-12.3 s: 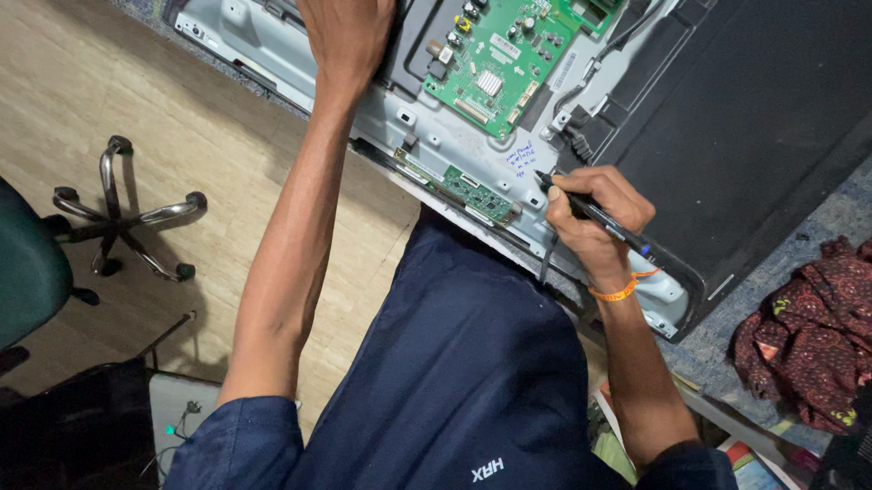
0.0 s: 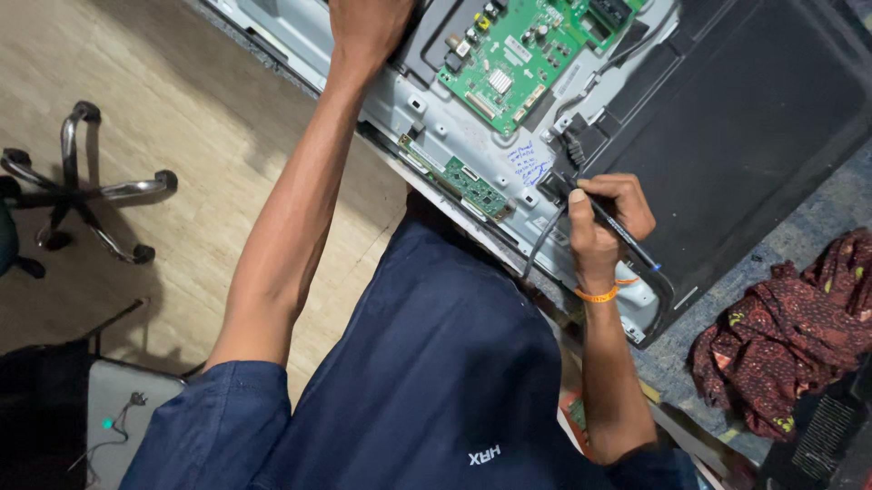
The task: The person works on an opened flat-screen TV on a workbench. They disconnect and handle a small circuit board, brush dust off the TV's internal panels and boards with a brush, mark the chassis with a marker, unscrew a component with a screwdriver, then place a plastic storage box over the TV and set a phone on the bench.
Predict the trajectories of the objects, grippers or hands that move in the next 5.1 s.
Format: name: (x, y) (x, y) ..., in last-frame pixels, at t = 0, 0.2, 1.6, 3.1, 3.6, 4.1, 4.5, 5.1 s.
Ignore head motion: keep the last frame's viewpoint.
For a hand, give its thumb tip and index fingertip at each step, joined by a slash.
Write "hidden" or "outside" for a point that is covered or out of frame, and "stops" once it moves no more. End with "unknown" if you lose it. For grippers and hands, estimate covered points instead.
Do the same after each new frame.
black marker with blue cap: (609, 223) (636, 219) (499, 253) (726, 309) stops
long black TV cover with speakers: hidden hidden outside outside (841, 447) (232, 339) outside outside
right hand: (578, 190)/(586, 188) (606, 179)/(615, 178) (482, 228)/(461, 219) (763, 369)/(790, 374) (752, 456)/(738, 389) (417, 295)/(376, 293) (254, 159)/(257, 129) outside

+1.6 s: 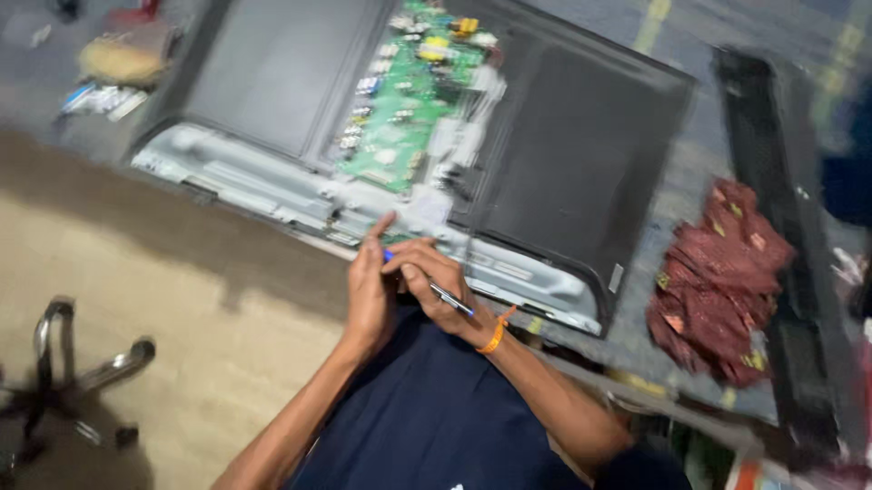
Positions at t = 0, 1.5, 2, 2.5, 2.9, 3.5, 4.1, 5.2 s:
black marker with blue cap: (433, 286) (655, 277) stops
long black TV cover with speakers: (777, 245) (769, 206) (742, 333) (217, 389) outside outside (17, 267) (753, 252)
red-handled paintbrush: (125, 48) (125, 48) (125, 48) (125, 48) (125, 48) (150, 31) (309, 309) (779, 431)
left hand: (376, 240)/(400, 219) (476, 299)/(473, 310) (436, 315)/(450, 308) (45, 302)/(129, 213) outside outside (34, 309)/(24, 266) outside
right hand: (410, 269)/(396, 270) (743, 331)/(769, 327) (715, 389)/(687, 338) (380, 351)/(346, 365) (214, 284)/(214, 259) (169, 67)/(197, 8) (304, 303)/(326, 297) (761, 442)/(759, 426)

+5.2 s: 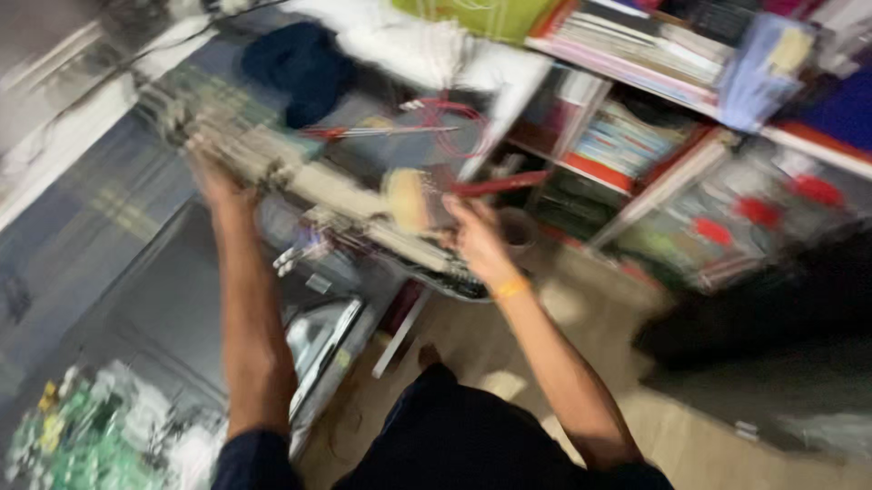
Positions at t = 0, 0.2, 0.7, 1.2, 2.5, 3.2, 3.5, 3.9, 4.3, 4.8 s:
long black TV cover with speakers: (313, 191) (278, 178) (318, 201) (400, 216) stops
red-handled paintbrush: (447, 195) (403, 172) (413, 172) stops
clear plastic storage box with red latches: (807, 184) (807, 184) (807, 184) (807, 184) (793, 207) (790, 208) (797, 212) (767, 228) (777, 229) (764, 226)
left hand: (175, 125)/(187, 111) (170, 136)/(220, 113) (236, 148)/(216, 155) (573, 245)/(574, 248) (754, 171)/(721, 174) (771, 189)/(730, 190) (769, 198)/(729, 197) (715, 245)/(697, 245) (717, 246)/(700, 247) (721, 249)/(689, 237)
right hand: (456, 207)/(449, 202) (400, 163)/(392, 167) (516, 187)/(504, 184) (792, 204)/(784, 201) (831, 271)/outside (850, 227)/(793, 225) (827, 232)/(811, 231) (797, 307)/(791, 308) (809, 268)/(831, 256) (805, 290)/(834, 251)

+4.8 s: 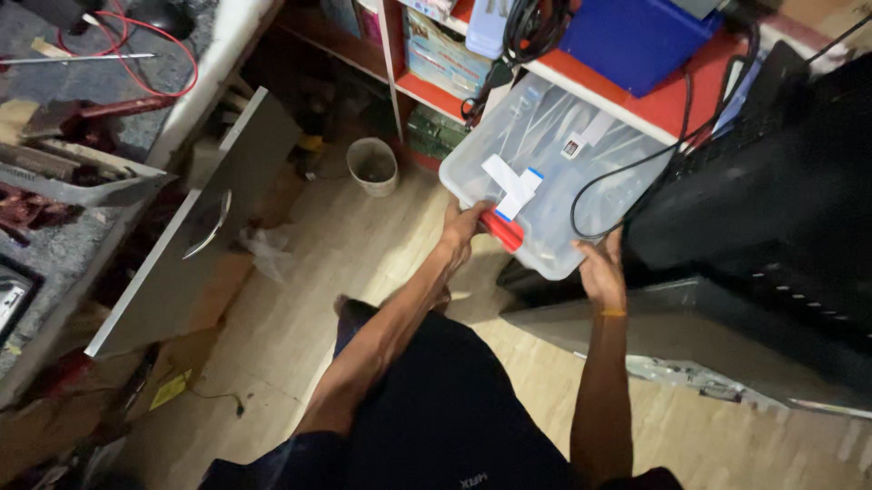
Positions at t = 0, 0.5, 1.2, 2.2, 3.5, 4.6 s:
clear plastic storage box with red latches: (552, 170) (477, 228) (149, 429) outside outside outside
left hand: (489, 199)/(473, 183) (393, 279)/(389, 264) outside outside outside outside
right hand: (570, 242)/(610, 199) (491, 325)/(530, 274) (282, 468)/(274, 378) outside outside/(118, 487) (51, 357)/(61, 342)

